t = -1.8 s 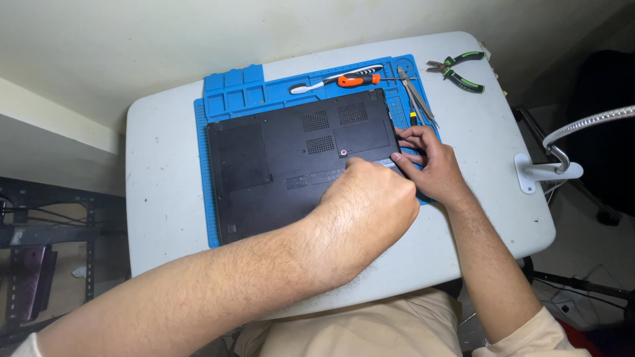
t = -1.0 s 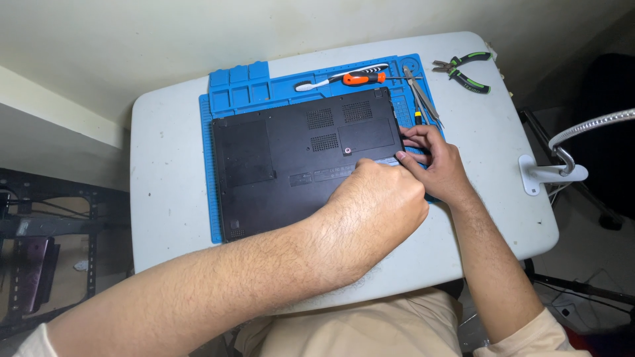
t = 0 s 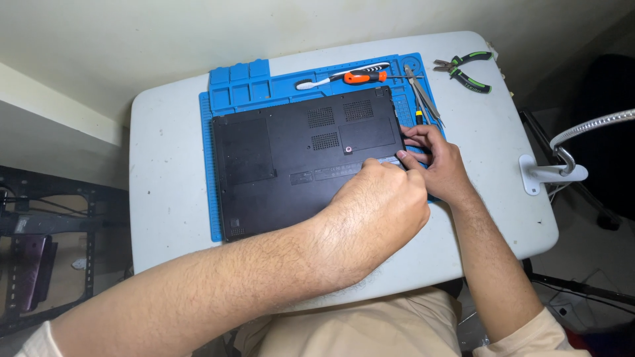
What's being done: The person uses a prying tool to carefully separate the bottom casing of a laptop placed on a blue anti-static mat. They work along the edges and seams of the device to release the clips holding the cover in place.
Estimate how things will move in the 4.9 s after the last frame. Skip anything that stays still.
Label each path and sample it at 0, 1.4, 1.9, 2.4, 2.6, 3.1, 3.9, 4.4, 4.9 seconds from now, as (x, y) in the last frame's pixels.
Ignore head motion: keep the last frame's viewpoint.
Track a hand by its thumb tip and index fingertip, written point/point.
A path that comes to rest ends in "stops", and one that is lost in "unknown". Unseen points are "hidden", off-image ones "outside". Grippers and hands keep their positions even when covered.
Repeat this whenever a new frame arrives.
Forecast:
thin screwdriver with yellowish tape on its shaft: hidden (340, 219) (342, 224) (343, 226) (340, 225) (340, 224) (375, 191) (429, 202) hidden
left hand: (388, 205)/(400, 198) (320, 234)/(318, 230) (327, 237)/(324, 232) (329, 238)/(324, 230) (326, 238)/(322, 231) (325, 239)/(322, 230) (370, 185)/(350, 194) (416, 185)/(416, 183) (442, 192)/(437, 196)
right hand: (399, 156)/(408, 136) (399, 154)/(406, 136) (399, 155)/(406, 135) (399, 155)/(407, 135) (399, 155)/(407, 135) (399, 155)/(406, 135) (406, 152)/(406, 132) stops

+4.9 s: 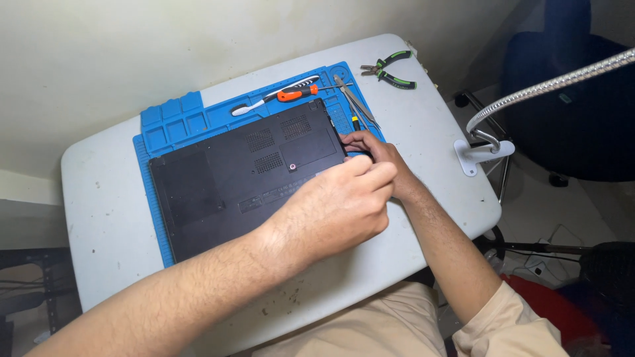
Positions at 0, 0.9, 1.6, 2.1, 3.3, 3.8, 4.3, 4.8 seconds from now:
left hand: (371, 197)/(368, 202) (373, 180)/(370, 180) (342, 177)/(351, 159) (335, 181)/(343, 147) (351, 177)/(342, 149) (354, 174)/(344, 148) (363, 175)/(351, 153) (362, 169)/(349, 149)

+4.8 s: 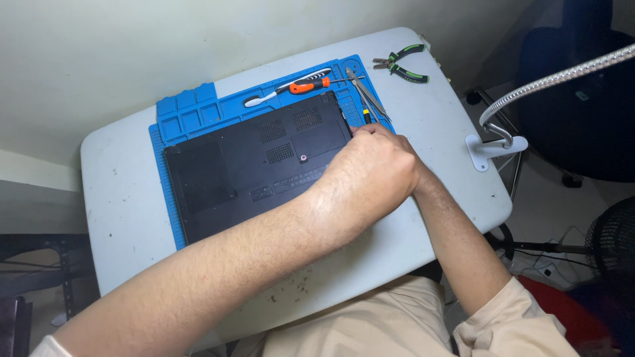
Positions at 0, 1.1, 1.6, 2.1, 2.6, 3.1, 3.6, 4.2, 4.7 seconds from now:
thin screwdriver with yellowish tape on its shaft: hidden (264, 197) (262, 202) (264, 199) (176, 178) (215, 156) (241, 157) hidden hidden
left hand: (370, 160)/(358, 141) (245, 202)/(249, 220) (250, 205)/(251, 220) (248, 205)/(250, 218) (167, 188)/(160, 184) (204, 151)/(200, 151) (232, 137)/(225, 143) (244, 128)/(232, 135) (253, 128)/(237, 138)
right hand: (357, 159)/(354, 132) (311, 159)/(308, 156) (284, 184)/(284, 176) (292, 186)/(295, 166) (343, 138)/(345, 122) stops

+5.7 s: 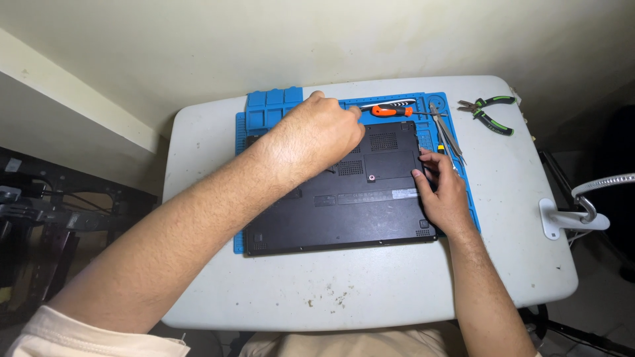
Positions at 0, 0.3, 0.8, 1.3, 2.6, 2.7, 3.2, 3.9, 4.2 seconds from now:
right hand: (416, 171)/(422, 159) (416, 171)/(422, 159) (417, 172)/(423, 158) (432, 169)/(432, 154) stops

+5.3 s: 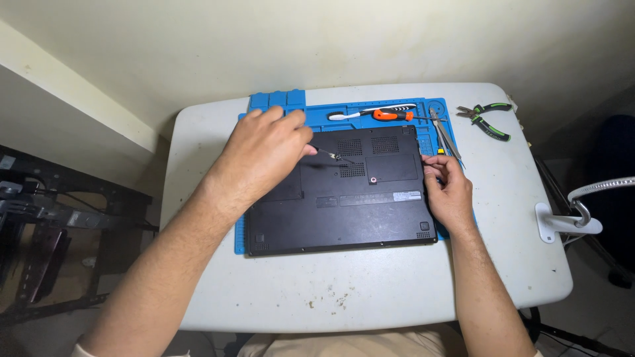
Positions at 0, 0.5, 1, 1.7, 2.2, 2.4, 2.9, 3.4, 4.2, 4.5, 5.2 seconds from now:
thin screwdriver with yellowish tape on its shaft: (319, 150) (300, 161) (326, 169) (319, 161) (313, 155) (301, 182) (305, 222) (310, 229) (327, 166) (401, 165) hidden
left hand: (309, 150)/(303, 140) (294, 160)/(288, 155) (322, 148)/(322, 147) (334, 136)/(328, 144) (299, 153)/(288, 146) (290, 186)/(278, 195) (290, 227)/(282, 240) (297, 232)/(292, 244) (317, 158)/(316, 160) (377, 143)/(385, 157) (458, 166)/(453, 173)
right hand: (430, 171)/(429, 161) (430, 170)/(429, 161) (429, 171)/(429, 160) (429, 170)/(429, 161) (429, 169)/(430, 159) (405, 181)/(405, 166) (378, 198)/(377, 201) (341, 225)/(343, 215) (430, 193)/(433, 177) (438, 193)/(433, 182) (441, 195)/(439, 192)

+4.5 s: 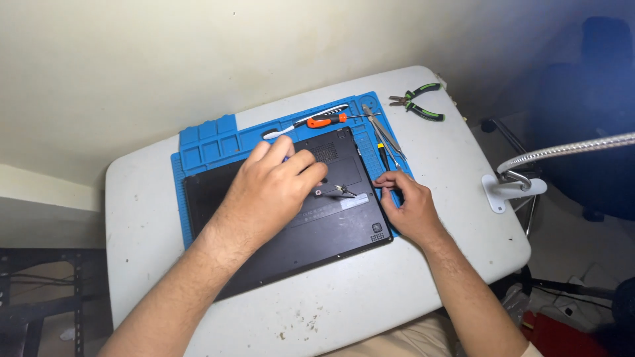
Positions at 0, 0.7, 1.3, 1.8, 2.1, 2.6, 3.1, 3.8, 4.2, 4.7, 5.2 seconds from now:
left hand: (297, 165)/(308, 178) (384, 168)/(380, 176) (407, 166)/(397, 179) (386, 157)/(376, 170) (392, 159)/(382, 171) (391, 156)/(383, 167) (396, 147)/(391, 163) (394, 148)/(391, 161) (391, 150)/(388, 164) stops
right hand: (385, 190)/(377, 181) (391, 190)/(388, 187) (390, 194)/(393, 193) (395, 191)/(391, 187) stops

